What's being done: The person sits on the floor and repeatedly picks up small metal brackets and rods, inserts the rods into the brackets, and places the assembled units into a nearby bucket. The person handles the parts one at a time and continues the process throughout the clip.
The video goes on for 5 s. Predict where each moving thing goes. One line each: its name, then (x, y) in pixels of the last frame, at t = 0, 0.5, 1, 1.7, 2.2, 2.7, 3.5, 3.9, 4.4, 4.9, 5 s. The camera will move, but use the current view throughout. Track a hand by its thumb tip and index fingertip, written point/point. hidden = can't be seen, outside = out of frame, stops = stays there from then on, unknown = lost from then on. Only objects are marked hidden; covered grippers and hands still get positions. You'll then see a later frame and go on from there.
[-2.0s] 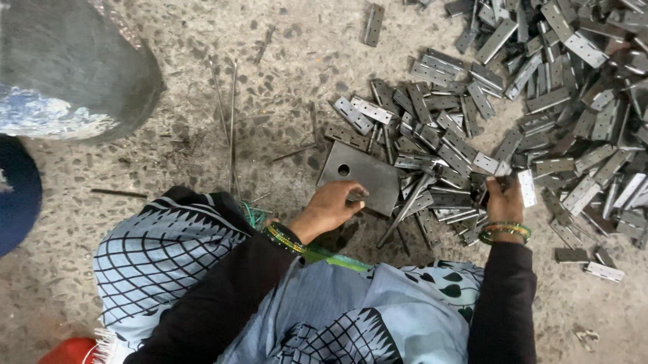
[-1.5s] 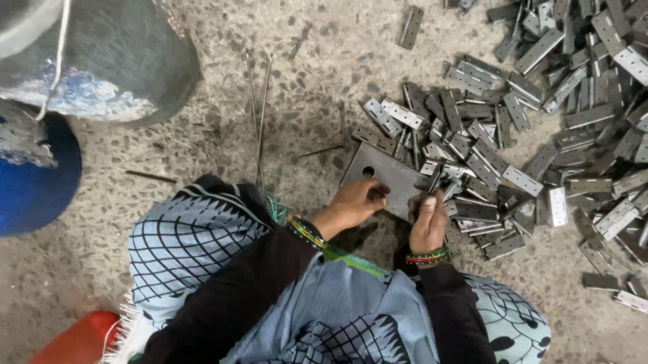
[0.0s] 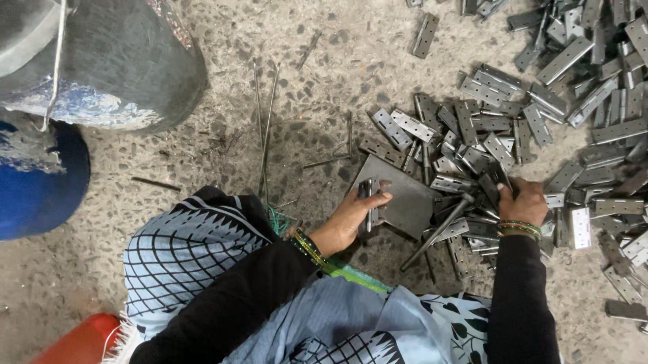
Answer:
stack of steel hinges: (369, 202) (365, 200) (364, 198) (370, 208) (359, 196) (358, 198) (346, 166) (361, 177) (356, 163) (360, 191) (357, 192)
steel hinge: (500, 180) (417, 189) (383, 200) (397, 202) hidden hidden hidden hidden hidden hidden hidden
steel hinge: hidden hidden hidden hidden hidden (460, 184) (404, 159) (418, 144) hidden hidden hidden
left hand: (386, 192)/(385, 185) (386, 195)/(382, 191) (389, 202)/(377, 201) (386, 199)/(379, 196) (373, 186)/(375, 187) (374, 191)/(376, 193) (359, 162)/(357, 162) (354, 160)/(360, 164) (351, 171)/(351, 172) (368, 180)/(361, 172) (371, 185)/(369, 177)
right hand: (498, 183)/(513, 174) (422, 208)/(432, 182) (385, 218)/(393, 201) (410, 212)/(404, 209) (422, 199)/(419, 188) (489, 191)/(486, 190) (411, 160)/(419, 166) (411, 145)/(421, 140) unknown

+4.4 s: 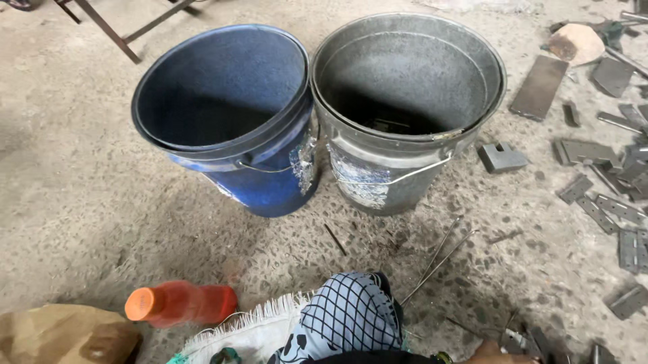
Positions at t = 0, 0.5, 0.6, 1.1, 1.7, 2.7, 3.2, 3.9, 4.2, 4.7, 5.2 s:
stack of steel hinges: (516, 346) outside outside outside outside outside outside outside stops
left hand: (511, 348)/(502, 348) outside/(507, 356) outside outside outside outside outside outside outside outside outside

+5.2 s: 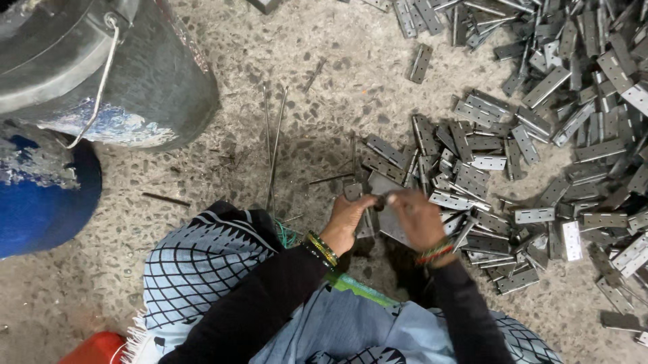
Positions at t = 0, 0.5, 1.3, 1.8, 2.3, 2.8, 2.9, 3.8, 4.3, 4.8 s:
stack of steel hinges: (358, 206) (364, 209) (362, 207) (358, 208) (358, 212) (357, 211) (361, 211) (371, 221) (370, 214) (370, 213)
steel hinge: hidden (462, 160) (453, 144) (413, 227) (407, 230) (411, 220) (412, 218) (395, 229) hidden hidden
left hand: (379, 201)/(374, 203) (381, 199)/(376, 200) (378, 196)/(374, 197) (378, 199)/(364, 200) (376, 200)/(373, 200) (377, 198)/(373, 197) (377, 197)/(373, 195) (388, 214)/(384, 211) (367, 189)/(381, 195) (375, 191)/(378, 194)
right hand: (397, 198)/(396, 193) (466, 157)/(471, 167) (436, 163)/(441, 150) (418, 217)/(424, 208) (403, 226)/(425, 214) (411, 221)/(427, 204) (399, 226)/(413, 209) (406, 220)/(400, 215) (365, 220)/(376, 205) (471, 198)/(484, 189)

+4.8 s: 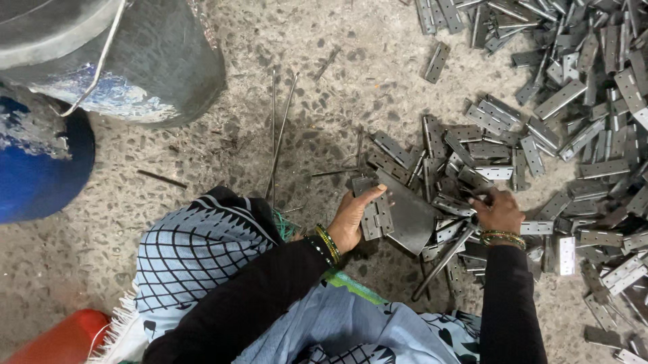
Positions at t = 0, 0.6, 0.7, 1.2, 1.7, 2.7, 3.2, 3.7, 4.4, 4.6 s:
small steel hammer: (443, 261) (443, 261) (443, 261) (443, 261) (443, 261) (443, 261) (465, 239) (435, 271) (479, 246) (473, 255)
stack of steel hinges: (373, 209) (375, 216) (375, 214) (373, 224) (377, 229) (387, 217) (406, 219) (412, 225) (408, 223) (409, 221)
steel hinge: (478, 186) (411, 230) (409, 223) (424, 225) (399, 229) hidden hidden hidden hidden hidden
left hand: (381, 186)/(382, 190) (379, 191)/(380, 191) (378, 191)/(380, 191) (395, 205)/(371, 198) (397, 216)/(389, 205) (400, 210)/(391, 201) (409, 239)/(420, 216) stops
right hand: (471, 198)/(485, 189) (415, 235)/(425, 210) (401, 238)/(416, 216) (415, 233)/(420, 221) (405, 232)/(405, 225) (418, 238)/(418, 226) (443, 248)/(449, 249) (452, 272)/(476, 255) (462, 273)/(482, 251) (447, 271)/(466, 249)

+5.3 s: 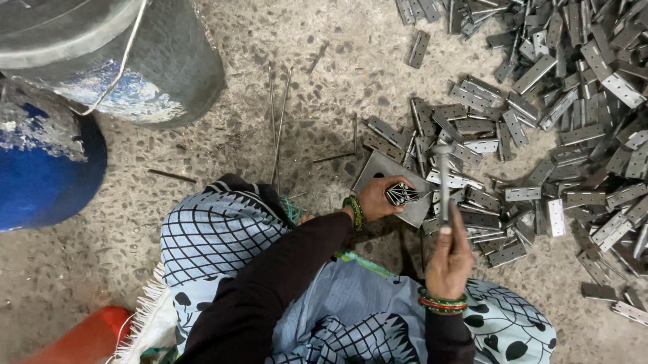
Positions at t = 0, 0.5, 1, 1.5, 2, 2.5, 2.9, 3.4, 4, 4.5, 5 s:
small steel hammer: (443, 187) (443, 186) (449, 196) (469, 210) (446, 235) (458, 226) (443, 225) stops
stack of steel hinges: (400, 194) (401, 196) (403, 198) (399, 186) (134, 0) hidden hidden hidden hidden hidden hidden
small stack of steel hinges: hidden hidden hidden hidden hidden hidden hidden (522, 196) (415, 186) (379, 193) (378, 176)
left hand: (403, 208)/(409, 189) (402, 210)/(409, 191) (402, 210)/(409, 190) (406, 203)/(404, 186) (137, 31)/outside (173, 11)/outside (381, 216)/(384, 197) (385, 216)/(385, 202) (384, 200)/(375, 191) (387, 184)/(384, 192) (384, 169)/(385, 169)
right hand: (449, 234)/(459, 212) (442, 232)/(455, 211) (446, 237)/(449, 224) (460, 239)/(445, 247) (424, 225)/(424, 234) (417, 230)/(427, 235) (516, 224)/(527, 213) (525, 194)/(525, 192) (422, 195)/(413, 198) (407, 193)/(407, 200) (443, 172)/(453, 163)

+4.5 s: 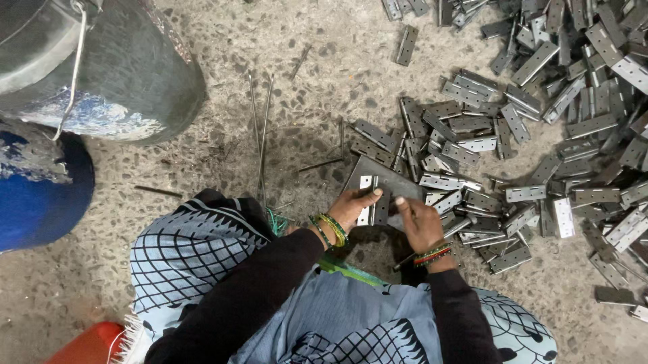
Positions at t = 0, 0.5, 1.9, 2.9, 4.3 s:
small stack of steel hinges: (374, 200) (367, 186) (367, 188) (352, 181) (361, 181)
steel hinge: hidden (441, 168) (391, 187) hidden hidden
steel hinge: hidden hidden hidden (471, 155) (390, 193)
left hand: (380, 191)/(380, 197) (372, 179)/(376, 177) (380, 191)/(374, 182) (363, 175)/(368, 178) (383, 189)/(360, 197)
right hand: (403, 199)/(405, 205) (444, 174)/(454, 164) (401, 197)/(395, 193) (460, 158)/(481, 143) (396, 196)/(384, 198)

